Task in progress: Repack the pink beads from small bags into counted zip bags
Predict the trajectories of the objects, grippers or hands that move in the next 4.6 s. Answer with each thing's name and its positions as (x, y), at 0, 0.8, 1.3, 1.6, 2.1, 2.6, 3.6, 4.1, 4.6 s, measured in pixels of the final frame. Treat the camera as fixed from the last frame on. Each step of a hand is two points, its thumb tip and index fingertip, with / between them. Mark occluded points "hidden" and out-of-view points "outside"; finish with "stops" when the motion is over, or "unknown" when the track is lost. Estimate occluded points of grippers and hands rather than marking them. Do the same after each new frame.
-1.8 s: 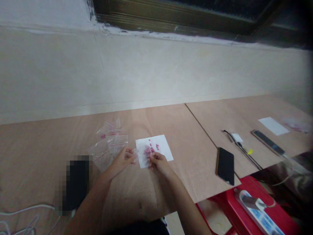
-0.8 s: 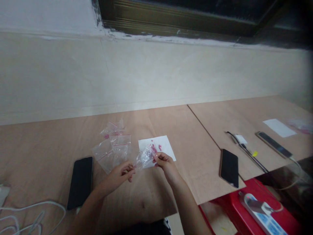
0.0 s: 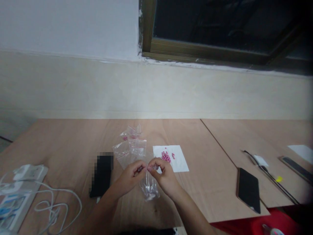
small clear zip bag: (149, 183) (142, 184) (145, 188) (143, 178) (135, 161) (136, 154) stops
small clear zip bag: (136, 132) (136, 132) (136, 132) (136, 132) (136, 132) (144, 126) (146, 174) (148, 166) (154, 167)
left hand: (147, 170)/(147, 175) (139, 170)/(136, 178) (144, 172)/(139, 181) (139, 172)/(136, 179) (132, 157)/(130, 161) (123, 150)/(124, 151) (146, 175)/(141, 181) (143, 168)/(150, 161) (155, 175)/(154, 163)
right hand: (147, 167)/(149, 170) (149, 166)/(152, 172) (142, 173)/(145, 176) (146, 169)/(149, 173) (144, 138)/(144, 141) (146, 123)/(145, 124) (151, 177)/(155, 181) (154, 171)/(159, 173) (166, 162)/(168, 166)

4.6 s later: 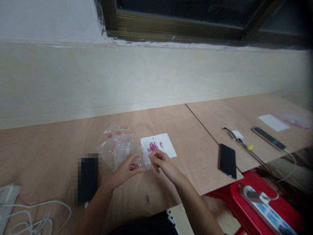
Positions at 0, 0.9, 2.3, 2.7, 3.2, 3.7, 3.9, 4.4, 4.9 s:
small clear zip bag: (141, 161) (150, 149) (137, 175) (133, 177) (132, 179) (127, 171) (125, 162) (121, 162) (121, 150)
small clear zip bag: hidden hidden (119, 133) (119, 133) (119, 133) (119, 133) (119, 133) (123, 128) (130, 163)
left hand: (142, 170)/(141, 158) (146, 149)/(143, 154) (128, 165)/(130, 168) (127, 170)/(128, 175) (122, 174)/(120, 181) (117, 169)/(117, 175) (117, 163)/(115, 169) (112, 153)/(110, 159) (134, 172)/(133, 176)
right hand: (150, 156)/(153, 160) (156, 150)/(155, 155) (142, 157)/(142, 160) (130, 167)/(133, 169) (131, 169)/(133, 171) (127, 164)/(131, 168) (126, 156)/(131, 161) (129, 127)/(128, 129) (129, 166)/(134, 173)

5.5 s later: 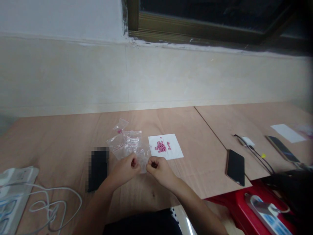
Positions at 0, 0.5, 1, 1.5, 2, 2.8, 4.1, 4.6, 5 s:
small clear zip bag: (142, 163) (146, 161) (147, 156) (154, 151) (156, 149) (156, 148) (147, 163) (144, 176) (141, 170)
left hand: (138, 166)/(136, 167) (149, 174)/(150, 152) (146, 159)/(144, 150) (151, 148)/(148, 149) (153, 146)/(149, 146) (155, 145)/(150, 149) (145, 156)/(146, 159) (143, 163)/(143, 169) (134, 162)/(135, 168)
right hand: (148, 167)/(151, 172) (154, 157)/(156, 163) (155, 159)/(155, 156) (162, 149)/(160, 154) (163, 150)/(161, 153) (163, 149)/(162, 152) (153, 157)/(152, 153) (145, 164)/(148, 165) (145, 161)/(146, 164)

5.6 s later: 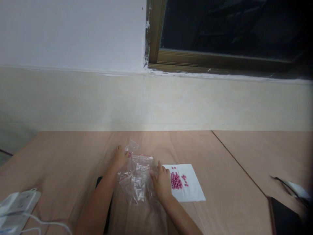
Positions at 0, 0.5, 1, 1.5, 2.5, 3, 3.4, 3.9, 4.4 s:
small clear zip bag: (131, 149) (128, 144) (148, 204) (156, 224) (156, 212) (157, 201) (162, 187) (168, 182) (170, 178)
left hand: (129, 152)/(127, 148) (128, 147)/(126, 146) (142, 208)/(143, 202) outside outside/(157, 196) (161, 219)/(158, 197) (164, 197)/(162, 182) (164, 185)/(159, 176) (167, 176)/(163, 175)
right hand: (154, 171)/(156, 163) (138, 198)/(141, 180) (155, 204)/(157, 206) (156, 230)/outside (165, 219)/(170, 227) (181, 208)/(180, 210) (174, 198)/(173, 192) (181, 190)/(180, 191) (182, 187)/(181, 190)

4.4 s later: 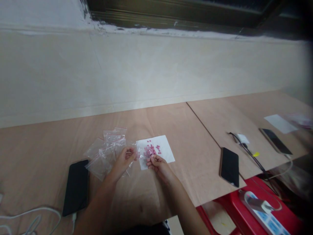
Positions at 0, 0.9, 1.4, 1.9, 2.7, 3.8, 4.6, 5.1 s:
small clear zip bag: (142, 153) (144, 150) (142, 149) (138, 149) (122, 205) (123, 210) (120, 193) (120, 157)
single pink bead: hidden (183, 150) (191, 153) (163, 146) hidden hidden hidden hidden
left hand: (137, 153)/(135, 152) (139, 153)/(136, 158) (138, 153)/(136, 159) (133, 158)/(134, 164) (117, 191)/(117, 195) (117, 196)/(117, 202) (102, 189)/(109, 186) (109, 168)/(112, 156)
right hand: (151, 158)/(151, 160) (159, 156)/(158, 154) (190, 151)/(189, 152) (161, 146)/(162, 146) (125, 193)/(129, 198) (120, 196)/(128, 196) (124, 176)/(130, 182) (124, 151)/(128, 143)

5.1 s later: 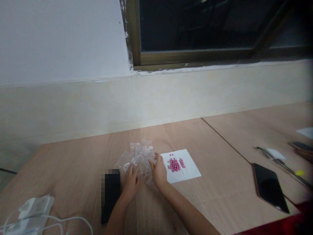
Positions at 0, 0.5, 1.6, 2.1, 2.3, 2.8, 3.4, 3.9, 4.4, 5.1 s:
small clear zip bag: hidden hidden (152, 181) (152, 202) (157, 194) (159, 195) (152, 190) (153, 186) (150, 178) (152, 176)
left hand: (138, 178)/(140, 166) (139, 166)/(140, 156) (150, 186)/(148, 184) (143, 197)/(144, 194) (145, 193)/(143, 193) (158, 197)/(155, 205) (147, 188)/(156, 177) (157, 194)/(155, 176) (155, 186)/(153, 170) (156, 183)/(153, 169)
right hand: (153, 161)/(155, 154) (146, 161)/(147, 151) (158, 189)/(158, 194) (160, 198)/(164, 200) (159, 196)/(167, 198) (160, 196)/(164, 199) (161, 193)/(165, 196) (173, 165)/(175, 173) (184, 156)/(183, 157) (175, 154)/(172, 153)

